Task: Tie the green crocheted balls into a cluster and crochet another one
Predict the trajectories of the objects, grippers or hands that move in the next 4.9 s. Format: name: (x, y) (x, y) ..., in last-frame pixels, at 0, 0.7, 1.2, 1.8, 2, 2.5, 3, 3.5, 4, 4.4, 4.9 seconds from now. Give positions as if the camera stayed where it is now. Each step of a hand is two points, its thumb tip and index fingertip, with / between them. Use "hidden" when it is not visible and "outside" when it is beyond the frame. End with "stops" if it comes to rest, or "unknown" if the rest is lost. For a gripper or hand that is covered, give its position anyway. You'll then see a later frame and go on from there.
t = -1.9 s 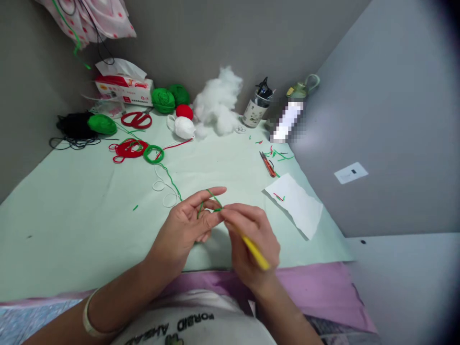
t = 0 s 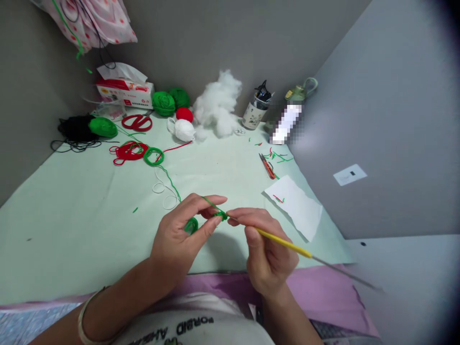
yellow crochet hook: (279, 241) (276, 216) (275, 230) (253, 188) (250, 182) (237, 191) (228, 201) (219, 212) (219, 217) (216, 223) (218, 219)
small green crochet piece: (222, 216) (224, 215) (220, 214) (220, 193) (220, 181) (215, 183) (218, 182) (214, 186) (214, 185) (212, 191) (212, 185)
left hand: (221, 215)/(227, 203) (226, 208)/(226, 190) (226, 209)/(232, 195) (228, 184)/(221, 189) (226, 173)/(220, 178) (219, 175)/(217, 178) (224, 181)/(216, 183) (217, 197)/(209, 192) (217, 195)/(213, 196) (213, 203)/(212, 203) (218, 192)/(214, 194)
right hand: (244, 229)/(234, 221) (256, 210)/(245, 210) (246, 218)/(238, 213) (222, 200)/(225, 194) (224, 186)/(224, 195) (223, 180)/(225, 187) (225, 174)/(225, 182) (220, 181)/(225, 189) (215, 180)/(220, 190) (211, 193)/(219, 199) (215, 178)/(219, 187)

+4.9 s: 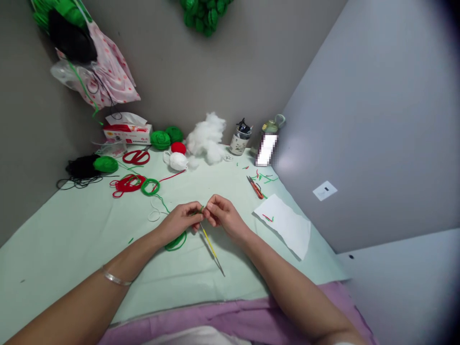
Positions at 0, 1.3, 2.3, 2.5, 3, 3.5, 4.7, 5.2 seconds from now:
yellow crochet hook: (209, 243) (182, 236) (181, 237) (181, 237) (180, 239) (179, 242) (179, 233) (179, 240)
left hand: (208, 216)/(205, 218) (203, 206)/(196, 198) (203, 207)/(199, 212) (204, 210)/(198, 210) (203, 208)/(197, 207) (207, 216)/(206, 210) (200, 210)/(198, 204) (206, 212)/(205, 211)
right hand: (204, 203)/(209, 211) (208, 201)/(208, 205) (202, 214)/(198, 214) (204, 212)/(198, 213) (203, 211)/(198, 214) (209, 201)/(210, 204) stops

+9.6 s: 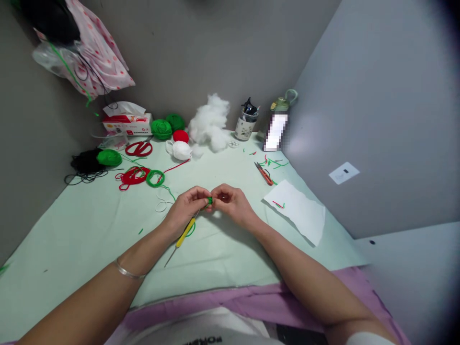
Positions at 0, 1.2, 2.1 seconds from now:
right hand: (210, 201)/(212, 201) (213, 202)/(214, 201) (217, 189)/(219, 195)

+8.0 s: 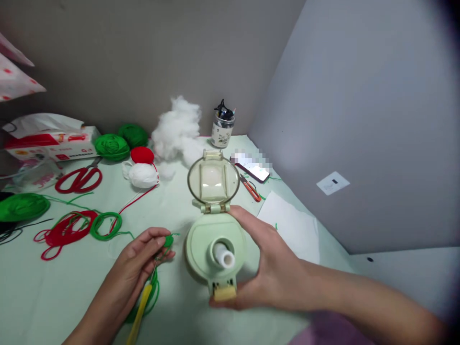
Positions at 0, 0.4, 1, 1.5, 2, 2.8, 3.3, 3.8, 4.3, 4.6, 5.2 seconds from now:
yellow crochet hook: (140, 313) (138, 319) (138, 318) (136, 315) (141, 288) (132, 317) (128, 317) (129, 328) (142, 303) outside (236, 321)
small green crochet piece: (168, 241) (169, 243) (169, 244) (167, 243) (166, 241) (166, 245) (166, 244) (166, 245) (163, 249) (171, 266) (198, 319)
green flip-lid water bottle: (215, 249) (213, 253) (211, 263) (244, 163) (251, 120) stops
smartphone: (251, 167) (251, 167) (251, 167) (251, 167) (251, 167) (250, 157) (254, 134) (254, 139) stops
left hand: (171, 237)/(167, 236) (171, 238)/(168, 235) (173, 240)/(171, 235) (167, 236)/(168, 236) (169, 231)/(168, 234) (168, 236)/(169, 238) (168, 234)/(170, 238) (168, 242)/(168, 238) (165, 247)/(164, 240) (173, 259)/(175, 250) (202, 327)/(202, 301)
right hand: (202, 313)/(212, 232) (239, 247)/(216, 210) (192, 334)/(197, 282) (248, 147)/(254, 114) (249, 106)/(258, 92) (241, 155)/(256, 142) (246, 133)/(267, 126) (200, 235)/(189, 232) (141, 328)/(150, 325) (172, 340)/outside (236, 317)/(225, 310)

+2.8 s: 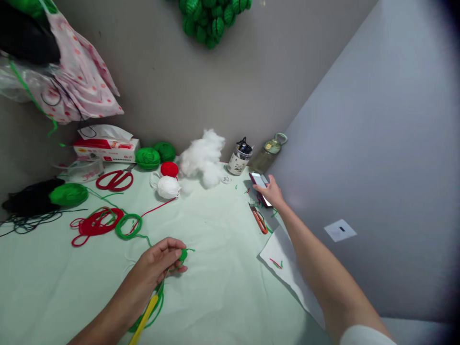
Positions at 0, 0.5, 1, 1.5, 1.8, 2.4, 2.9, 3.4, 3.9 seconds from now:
yellow crochet hook: (144, 319) (143, 317) (137, 333) (152, 309) outside (249, 340) (260, 339) (234, 336) outside
small green crochet piece: (183, 255) (183, 254) (182, 256) (180, 259) (189, 275) (209, 334) (198, 336) (206, 338) (198, 337)
smartphone: (262, 188) (268, 169) (269, 174) stops
left hand: (187, 246)/(184, 249) (188, 245)/(185, 249) (185, 252)/(183, 249) (184, 256)/(181, 250) (193, 269)/(194, 261) (214, 342)/(212, 317) (203, 331)/(198, 327) (209, 343)/(201, 323) (200, 329)/(194, 321)
right hand: (254, 185)/(269, 175) (261, 166)/(281, 164) (216, 252)/(205, 248) (147, 335)/(153, 336) (191, 343)/outside (250, 334)/(238, 328) (243, 326)/(237, 319) (210, 329)/(215, 315) (259, 341)/(228, 338)

